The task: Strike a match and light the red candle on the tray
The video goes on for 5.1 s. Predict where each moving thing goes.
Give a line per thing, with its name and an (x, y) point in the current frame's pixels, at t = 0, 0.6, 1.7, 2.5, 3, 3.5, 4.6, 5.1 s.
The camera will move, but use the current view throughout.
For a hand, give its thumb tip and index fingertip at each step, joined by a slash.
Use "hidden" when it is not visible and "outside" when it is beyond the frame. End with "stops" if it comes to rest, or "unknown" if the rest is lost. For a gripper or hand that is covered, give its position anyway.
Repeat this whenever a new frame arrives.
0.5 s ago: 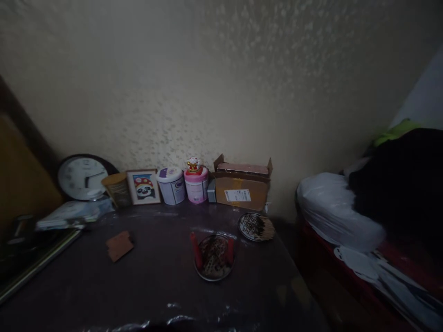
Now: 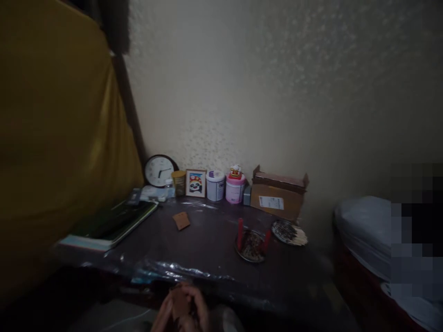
brown cardboard matchbox: hidden (170, 322) outside outside outside outside outside outside
wooden matchstick: hidden hidden hidden hidden hidden hidden (195, 324) (187, 330)

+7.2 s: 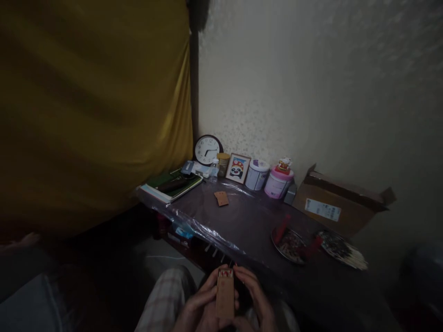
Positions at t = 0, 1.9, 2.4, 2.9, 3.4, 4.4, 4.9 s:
brown cardboard matchbox: (225, 294) (231, 291) (233, 286) (242, 271) (236, 262) stops
wooden matchstick: hidden (260, 289) (269, 277) (262, 268) (252, 262) (248, 261) (247, 260)
left hand: (220, 285)/(227, 268) (227, 301)/(231, 279) (228, 289)/(232, 277) (237, 277)/(240, 265) (233, 268)/(236, 258) (232, 266)/(233, 258) (233, 264)/(233, 257)
right hand: (232, 315)/(236, 275) (257, 297)/(257, 282) (281, 286)/(278, 277) (264, 274)/(260, 269) (258, 271)/(253, 268) (254, 269)/(250, 267) (254, 270)/(250, 266)

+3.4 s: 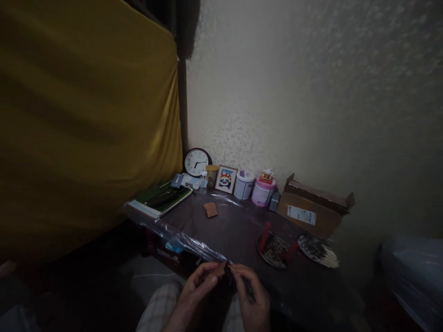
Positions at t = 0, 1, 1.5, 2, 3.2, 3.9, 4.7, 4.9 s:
brown cardboard matchbox: (219, 270) (219, 269) (220, 267) (220, 265) (221, 263) (218, 261) (214, 264) (213, 265)
wooden matchstick: (233, 269) (230, 269) (230, 268) (232, 264) (239, 258) (242, 250) (260, 250) (263, 250)
left hand: (216, 276)/(219, 267) (215, 274)/(217, 267) (216, 272)/(217, 266) (215, 270)/(218, 263) (217, 265)/(220, 260) (215, 265)/(218, 262) (209, 270)/(212, 264) (209, 269)/(213, 263)
right hand: (239, 276)/(234, 274) (235, 276)/(231, 274) (236, 276)/(231, 273) (239, 273)/(235, 271) (244, 263)/(243, 265) (248, 255)/(245, 254) (266, 254)/(263, 254) (270, 254)/(268, 255)

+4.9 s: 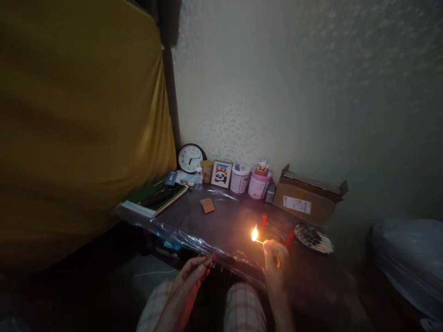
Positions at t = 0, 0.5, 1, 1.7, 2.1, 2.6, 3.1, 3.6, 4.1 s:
wooden matchstick: (260, 242) (264, 240) (268, 239) (270, 235) (274, 232) (274, 230) (276, 227) (281, 217) (275, 218)
left hand: (205, 266)/(209, 260) (204, 269)/(208, 262) (204, 271)/(206, 264) (208, 272)/(209, 264) (208, 270)/(209, 266) (205, 268)/(208, 265) stops
right hand: (266, 246)/(265, 246) (273, 244)/(270, 245) (276, 241)/(274, 242) (278, 240)/(279, 241) (281, 237)/(282, 239) (280, 235)/(282, 236) (280, 231)/(282, 232) (286, 221)/(286, 223) (281, 221)/(279, 223)

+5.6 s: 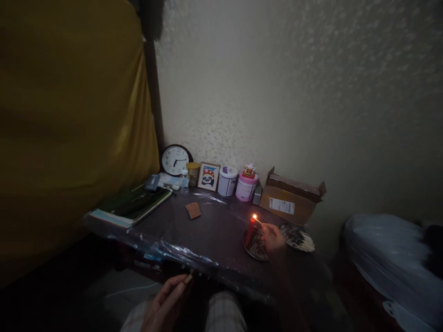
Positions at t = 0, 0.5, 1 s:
right hand: (264, 224)/(262, 226) (264, 223)/(263, 226) (272, 218)/(269, 223)

